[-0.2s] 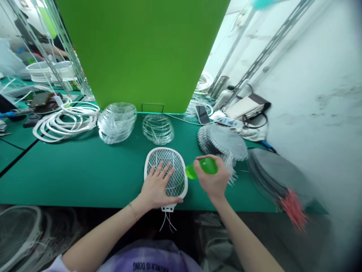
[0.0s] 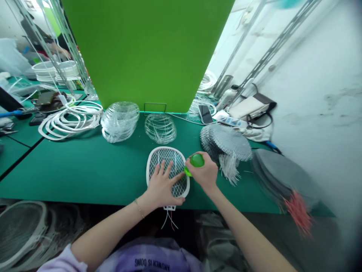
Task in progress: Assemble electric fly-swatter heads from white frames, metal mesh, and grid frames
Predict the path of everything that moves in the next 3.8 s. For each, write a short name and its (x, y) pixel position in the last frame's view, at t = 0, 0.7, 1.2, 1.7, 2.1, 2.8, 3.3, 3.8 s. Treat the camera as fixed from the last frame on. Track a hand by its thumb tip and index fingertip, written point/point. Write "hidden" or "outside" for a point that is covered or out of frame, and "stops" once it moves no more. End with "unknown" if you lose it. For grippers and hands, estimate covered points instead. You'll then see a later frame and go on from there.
green squeeze bottle: (194, 164) (185, 138) (158, 140) (146, 149) (147, 162) (165, 193) (199, 144) (192, 131)
left hand: (185, 202)/(182, 171) (187, 201)/(193, 180) (188, 200)/(190, 184) (187, 200)/(188, 178) (187, 199)/(193, 183) (175, 164)/(175, 150) (169, 157)/(169, 147) (156, 157)/(154, 153)
right hand: (189, 159)/(194, 157) (178, 135)/(183, 132) (152, 136)/(156, 132) (139, 150)/(142, 143) (137, 165)/(140, 159) (155, 192)/(158, 186) (194, 138)/(201, 137) (184, 151)/(186, 151)

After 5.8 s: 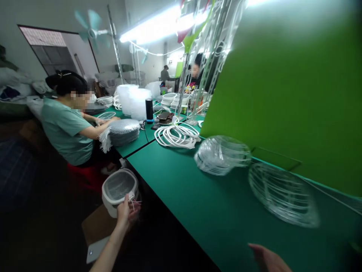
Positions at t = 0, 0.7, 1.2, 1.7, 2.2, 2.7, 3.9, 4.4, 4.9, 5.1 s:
white oval plastic frame: hidden (175, 132) (171, 141) (192, 137) (219, 202) (227, 223) stops
white oval plastic frame: hidden (176, 132) (171, 141) (191, 138) outside outside stops
left hand: (132, 193)/(135, 202) (196, 138)/(195, 133) (180, 157)/(178, 155) (179, 151)/(182, 147) (199, 212)/(205, 210) (225, 249)/(224, 222) (232, 250)/(244, 240) (228, 251)/(239, 239) (267, 249)/(264, 233) (298, 252)/(287, 231)

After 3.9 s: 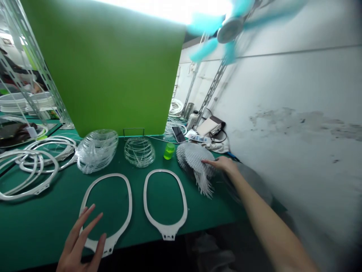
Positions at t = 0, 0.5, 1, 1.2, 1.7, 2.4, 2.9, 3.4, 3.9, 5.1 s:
oval metal mesh with wire: hidden (201, 152) (170, 168) (148, 180) (134, 200) (136, 202) (128, 205) (127, 207) (127, 204) (104, 201)
oval metal mesh with wire: hidden (201, 152) (170, 168) (148, 180) (133, 201) (135, 202) (128, 205) (127, 207) (128, 204) (167, 191)
oval metal mesh with wire: hidden (201, 152) (170, 168) (150, 179) (136, 199) (139, 201) (137, 206) (156, 197) (200, 158) hidden
left hand: (102, 234)/(105, 217) (104, 236)/(107, 217) (112, 210)/(118, 196) (122, 196)/(127, 183) (118, 204)/(117, 192) (117, 215)/(116, 191) (118, 214)/(117, 193) (116, 211)/(113, 194) (115, 208)/(111, 195) (87, 212)/(87, 198)
right hand: (205, 157)/(214, 158) (216, 143)/(215, 144) unknown

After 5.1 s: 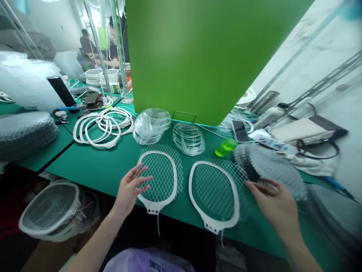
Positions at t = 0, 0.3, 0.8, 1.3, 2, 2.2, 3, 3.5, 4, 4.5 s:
white oval plastic frame: (214, 195) (214, 195) (214, 195) (214, 195) (214, 195) (214, 195) (196, 195) stops
oval metal mesh with wire: (161, 173) (159, 174) (156, 176) (154, 177) (150, 176) stops
oval metal mesh with wire: (222, 189) (227, 191) (227, 191) (227, 191) (227, 191) (227, 191) (227, 191) (220, 194) (201, 191) (198, 193)
left hand: (146, 176)/(144, 164) (143, 173)/(142, 162) (147, 197)/(136, 166) (148, 202)/(148, 179) (147, 202)/(148, 180) (143, 199)/(145, 177) (185, 221)/(189, 221) (187, 222)/(192, 219) (189, 221)/(178, 182) (190, 222)/(189, 200)
right hand: (246, 179)/(257, 177) (180, 176)/(178, 178) (165, 177)/(165, 183) (165, 179)/(166, 187) (166, 193)/(163, 180) (187, 188)/(186, 176) (241, 191)/(246, 194) (237, 192)/(244, 190) (221, 192)/(227, 190) (222, 190)/(227, 186)

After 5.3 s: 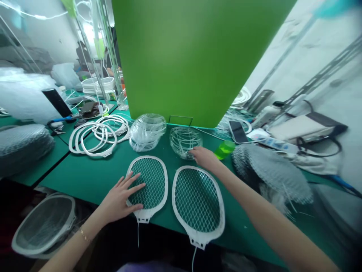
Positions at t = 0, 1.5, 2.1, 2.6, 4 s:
clear plastic grid frame: (186, 143) (204, 203) stops
clear plastic grid frame: hidden hidden (143, 130) (147, 174) (199, 196)
left hand: (141, 203)/(146, 182) (138, 208)/(142, 190) (139, 208)/(140, 190) (103, 181)/(109, 172) (128, 186)/(127, 183)

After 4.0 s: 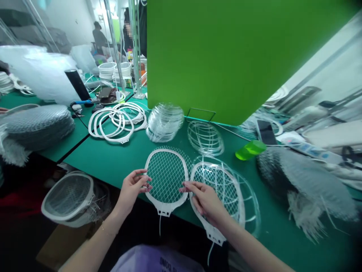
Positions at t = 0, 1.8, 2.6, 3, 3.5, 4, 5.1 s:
clear plastic grid frame: (225, 195) hidden (167, 177) stops
left hand: (149, 175)/(146, 171) (157, 200)/(160, 180) (165, 163)/(165, 158) (165, 164)/(166, 159) (165, 165)/(166, 160) (167, 166)/(166, 160) (168, 169)/(165, 161)

